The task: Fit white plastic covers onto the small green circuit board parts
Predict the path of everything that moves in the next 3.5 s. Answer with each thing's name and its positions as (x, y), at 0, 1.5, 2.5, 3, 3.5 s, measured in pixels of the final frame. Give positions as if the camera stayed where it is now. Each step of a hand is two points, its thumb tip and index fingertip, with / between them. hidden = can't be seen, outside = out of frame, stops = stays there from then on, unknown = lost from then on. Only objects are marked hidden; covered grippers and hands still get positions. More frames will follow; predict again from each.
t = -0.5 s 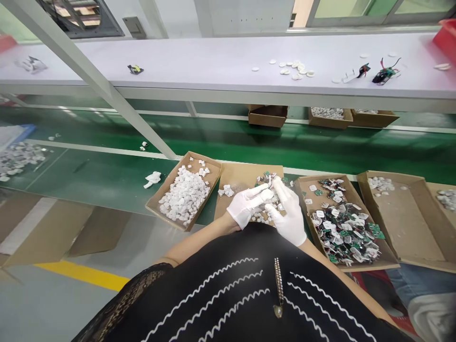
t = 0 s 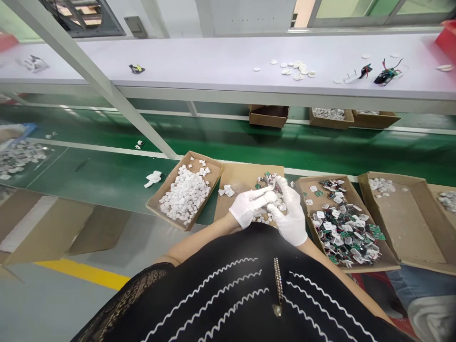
small green circuit board with white covers: (275, 193) (264, 194) hidden hidden (237, 150)
right hand: (269, 202)/(275, 181) (268, 205)/(262, 192) (268, 203)/(275, 186) (289, 233)/(292, 224) (286, 247)/(283, 241)

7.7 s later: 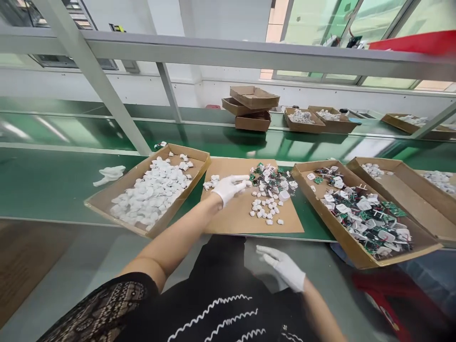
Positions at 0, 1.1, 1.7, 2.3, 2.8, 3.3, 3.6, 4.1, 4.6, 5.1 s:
small green circuit board with white covers: hidden hidden hidden hidden hidden hidden (243, 171) (258, 169) (256, 173) (248, 168)
left hand: (249, 185)/(250, 180) (227, 175)/(225, 180) (242, 171)/(241, 174) (255, 189)/(251, 167) (227, 186)/(231, 177) (252, 184)/(252, 182) (247, 173)/(248, 171) (257, 176)/(256, 172) (256, 174)/(254, 167) (252, 169)/(251, 165)
right hand: (260, 254)/(256, 247) (254, 172)/(252, 169) (246, 182)/(241, 179) (261, 167)/(258, 165) (266, 161)/(263, 168) (270, 162)/(266, 159) (267, 166)/(263, 161) unknown

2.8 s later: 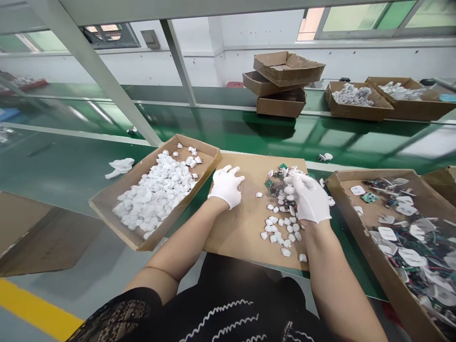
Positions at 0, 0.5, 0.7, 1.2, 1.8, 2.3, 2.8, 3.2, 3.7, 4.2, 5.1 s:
small green circuit board with white covers: hidden hidden (258, 177) (279, 181) (276, 184) (264, 178) (261, 184) (260, 192) (270, 188) (270, 188) (267, 181)
left hand: (238, 192)/(243, 180) (269, 193)/(270, 190) (264, 180)/(265, 178) (276, 192)/(275, 184) (276, 189)/(273, 175) (270, 182)/(270, 173) (275, 185)/(275, 184) (278, 192)/(275, 191) (266, 177)/(280, 181) (268, 187)/(276, 177) (263, 178)/(268, 173)
right hand: (293, 172)/(287, 177) (299, 174)/(293, 165) (293, 177)/(288, 167) unknown

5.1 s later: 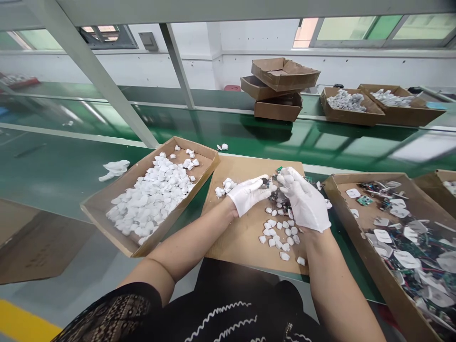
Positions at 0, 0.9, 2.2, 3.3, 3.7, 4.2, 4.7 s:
small green circuit board with white covers: (266, 183) (270, 191) (270, 188) (272, 193) (274, 197) (271, 189) (273, 190)
left hand: (262, 180)/(267, 176) (271, 187)/(276, 187) (269, 187)/(273, 180) (275, 194)/(279, 189) (274, 193)/(276, 202) (271, 187)/(279, 182) (274, 196)/(273, 184)
right hand: (292, 178)/(287, 170) (277, 190)/(271, 177) (271, 195)/(275, 176) (271, 199)/(274, 175) (273, 198)/(268, 182) (264, 205)/(276, 169) (274, 189)/(273, 178)

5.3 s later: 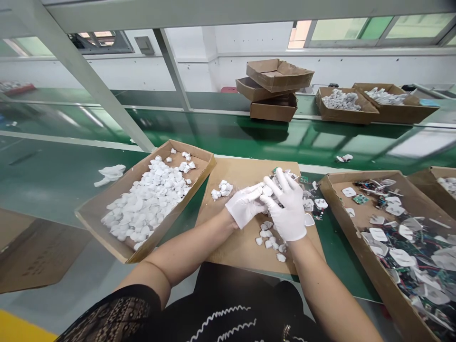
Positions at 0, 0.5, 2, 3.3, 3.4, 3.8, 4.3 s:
small green circuit board with white covers: (266, 192) (260, 196) (257, 201) (256, 199) (256, 199) (261, 196) (263, 198)
right hand: (264, 193)/(265, 177) (261, 196)/(261, 175) (264, 195)/(262, 173) (253, 200)/(261, 173) (254, 199)/(259, 176) (257, 197)/(272, 168) (264, 197)/(265, 174)

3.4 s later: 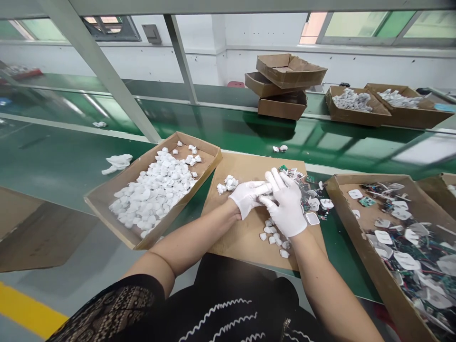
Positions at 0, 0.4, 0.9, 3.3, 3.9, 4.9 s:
small green circuit board with white covers: (271, 193) (281, 190) (281, 192) (248, 164) (225, 174) (225, 174)
left hand: (272, 187)/(273, 186) (274, 184)/(276, 186) (272, 186)/(278, 184) (259, 160)/(253, 153) (231, 170)/(230, 167) (243, 181)/(248, 176)
right hand: (261, 195)/(267, 172) (265, 193)/(282, 165) (271, 193)/(273, 171) (309, 251)/(302, 236) (254, 197)/(246, 191) (306, 176)/(300, 176)

